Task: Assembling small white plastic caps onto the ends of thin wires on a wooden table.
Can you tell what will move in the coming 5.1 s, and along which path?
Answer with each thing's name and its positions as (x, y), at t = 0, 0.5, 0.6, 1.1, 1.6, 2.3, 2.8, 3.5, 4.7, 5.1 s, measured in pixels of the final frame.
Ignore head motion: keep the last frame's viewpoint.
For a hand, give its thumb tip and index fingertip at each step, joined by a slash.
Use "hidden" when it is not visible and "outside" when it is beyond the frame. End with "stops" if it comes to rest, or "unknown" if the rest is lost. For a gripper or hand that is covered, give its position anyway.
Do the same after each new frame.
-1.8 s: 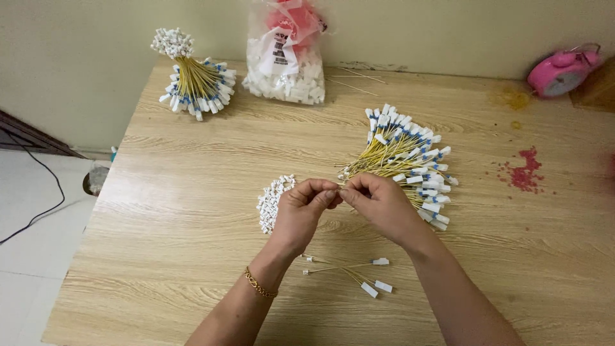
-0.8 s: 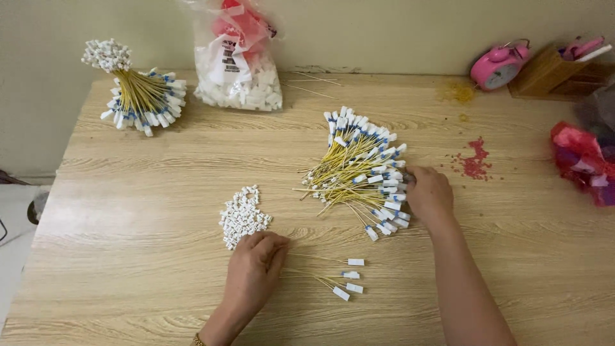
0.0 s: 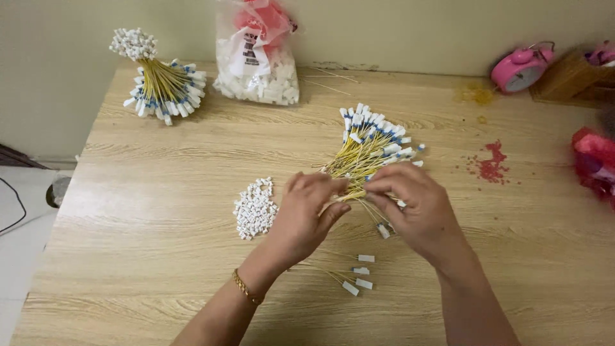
yellow wire with white and blue connector: (356, 195) (327, 243) stops
yellow wire with white connector: hidden hidden hidden (350, 181) (348, 199) (321, 204) (324, 200) (321, 210) (334, 202) (332, 203)
left hand: (349, 208)/(347, 183) (301, 246)/(294, 245) (298, 250)/(294, 246) (308, 235)/(306, 223) (342, 209)/(337, 202) (310, 207)/(308, 206) (305, 206)/(309, 202) (305, 213)/(307, 209) (269, 177)/(263, 177) (284, 191)/(288, 196)
right hand: (370, 194)/(371, 186) (362, 218)/(365, 210) (369, 193)/(371, 188) (365, 182)/(364, 173) (361, 201)/(360, 189) (317, 208)/(317, 197) (325, 204)/(325, 202) (320, 213)/(322, 210) (326, 205)/(328, 210) (324, 206)/(324, 212)

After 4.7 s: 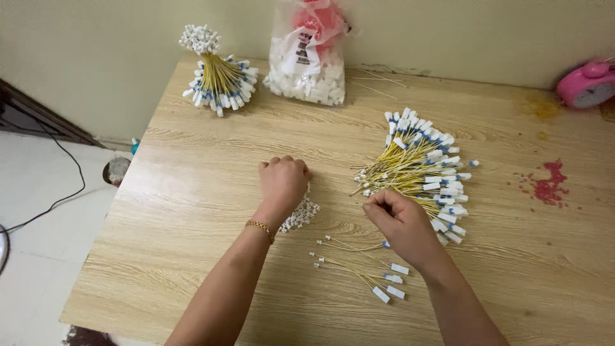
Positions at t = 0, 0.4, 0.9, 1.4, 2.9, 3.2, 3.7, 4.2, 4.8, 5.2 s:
yellow wire with white connector: (375, 206) (374, 206) (370, 206) (369, 208) (377, 219) (378, 221) (376, 221) (369, 220) (361, 229) (374, 264)
small white plastic cap: hidden (331, 199) (354, 206) (345, 208) (350, 213) (350, 215) (351, 215) (350, 215) (346, 226) hidden
left hand: (309, 175)/(302, 174) (326, 189)/(329, 194) (346, 208)/(354, 203) (337, 207)/(347, 202) (341, 213)/(348, 203) (342, 214)/(349, 208) (342, 216)/(348, 210) (341, 217)/(346, 211) (339, 230)/(343, 225) (326, 246)/(330, 237)
right hand: (367, 208)/(368, 213) (365, 208)/(365, 214) (363, 207)/(363, 212) (361, 210)/(360, 214) (362, 216)/(362, 219) (362, 219)/(365, 221) (360, 219)/(365, 222) (359, 220)/(360, 222) (356, 230)/(362, 235) (482, 162)/(485, 157)

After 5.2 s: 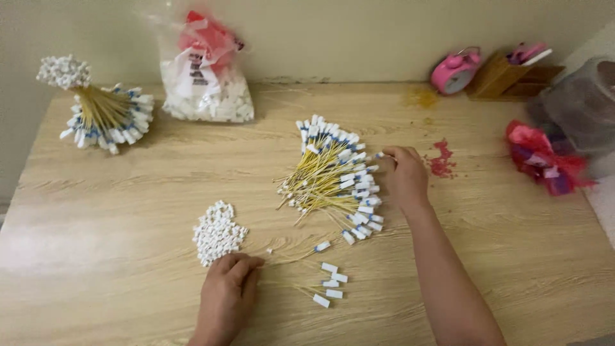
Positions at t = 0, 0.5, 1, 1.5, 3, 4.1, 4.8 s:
yellow wire with white and blue connector: (358, 164) (363, 162) (307, 208) (286, 229) (285, 235) (295, 234) (293, 230)
left hand: (257, 272)/(260, 262) (287, 273)/(285, 245) (305, 233)/(293, 205) (259, 240)/(260, 240) (258, 239)/(261, 241) (246, 237)/(239, 231) (238, 236)/(230, 234)
right hand: (386, 158)/(388, 153) (379, 162)/(378, 154) (316, 222)/(311, 206) (318, 232)/(311, 216) (276, 239)/(276, 237) (282, 237)/(283, 242) (281, 234)/(281, 236)

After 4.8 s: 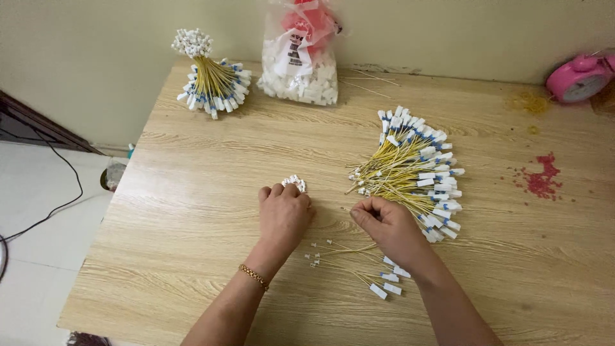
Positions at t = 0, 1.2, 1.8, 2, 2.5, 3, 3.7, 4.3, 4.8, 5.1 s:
yellow wire with white and blue connector: (367, 211) (366, 212) (366, 217) (362, 216) (352, 230) (369, 263) stops
yellow wire with white connector: hidden hidden hidden hidden hidden (410, 200) (422, 204) (399, 216) (382, 200) (364, 201)
left hand: (310, 208)/(303, 205) (328, 207)/(336, 201) (330, 212)/(337, 207) (332, 213)/(338, 209) (329, 236)/(332, 233) (345, 249)/(343, 234) (354, 246)/(356, 232) (391, 227)/(393, 224) (340, 204)/(343, 207) (349, 206)/(353, 202)
right hand: (354, 213)/(352, 215) (353, 213)/(356, 217) (351, 218)/(357, 221) (349, 218)/(352, 223) (352, 235)/(355, 235) (436, 209)/(438, 198) (451, 212)/(452, 200) (407, 226)/(408, 219) (401, 210)/(409, 190) (360, 205)/(360, 199)

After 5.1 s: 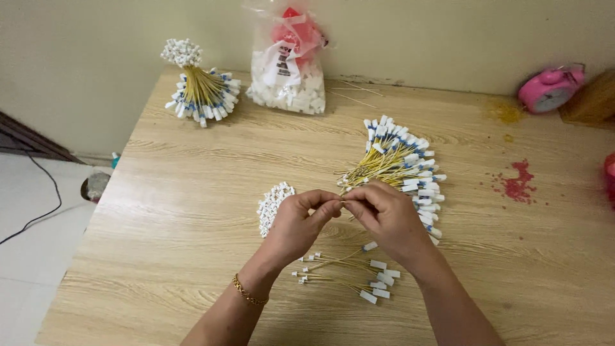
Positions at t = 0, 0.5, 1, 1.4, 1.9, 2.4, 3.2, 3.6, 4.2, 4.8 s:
yellow wire with white connector: (353, 202) (353, 201) (352, 204) (349, 204) (356, 206) (357, 208) (353, 216) (358, 219) (358, 220) (352, 219)
small white plastic cap: hidden hidden hidden hidden hidden (331, 198) (332, 214) stops
left hand: (338, 206)/(342, 203) (333, 205)/(341, 202) (332, 206)/(341, 205) (332, 204)/(336, 208) (319, 199)/(318, 193) (329, 205)/(328, 201) (325, 216)/(328, 209) stops
right hand: (348, 206)/(349, 200) (352, 205)/(350, 207) (348, 207)/(345, 208) (345, 207)/(346, 211) (350, 207)/(352, 213) (352, 208)/(353, 217) (341, 216)/(346, 220) (342, 217)/(349, 217) (342, 217)/(348, 214) (337, 217)/(346, 219)

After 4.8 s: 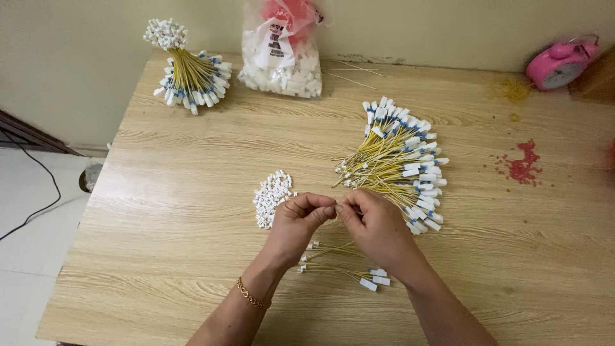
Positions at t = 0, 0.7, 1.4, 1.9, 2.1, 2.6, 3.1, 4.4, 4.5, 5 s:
yellow wire with white connector: (355, 210) (352, 224) (353, 227) (354, 230) hidden hidden hidden hidden hidden hidden
yellow wire with white and blue connector: hidden (419, 158) (406, 191) (385, 194) (364, 203) (353, 200) (356, 202) (354, 204) (354, 204) (350, 209)
left hand: (329, 210)/(332, 204) (316, 232)/(317, 227) (405, 204)/(406, 170) (337, 204)/(341, 205) (346, 206)/(350, 210) (336, 203)/(341, 199) (333, 200)/(340, 202) (330, 203)/(339, 203) (330, 203)/(338, 203) (328, 206)/(334, 208)
right hand: (338, 208)/(348, 210) (449, 154)/(449, 148) (426, 201)/(425, 182) (428, 205)/(425, 182) (365, 206)/(368, 185) (354, 203)/(352, 202) (348, 204)/(351, 203) (350, 204)/(349, 208) (350, 203)/(350, 209) (346, 209)/(350, 212)

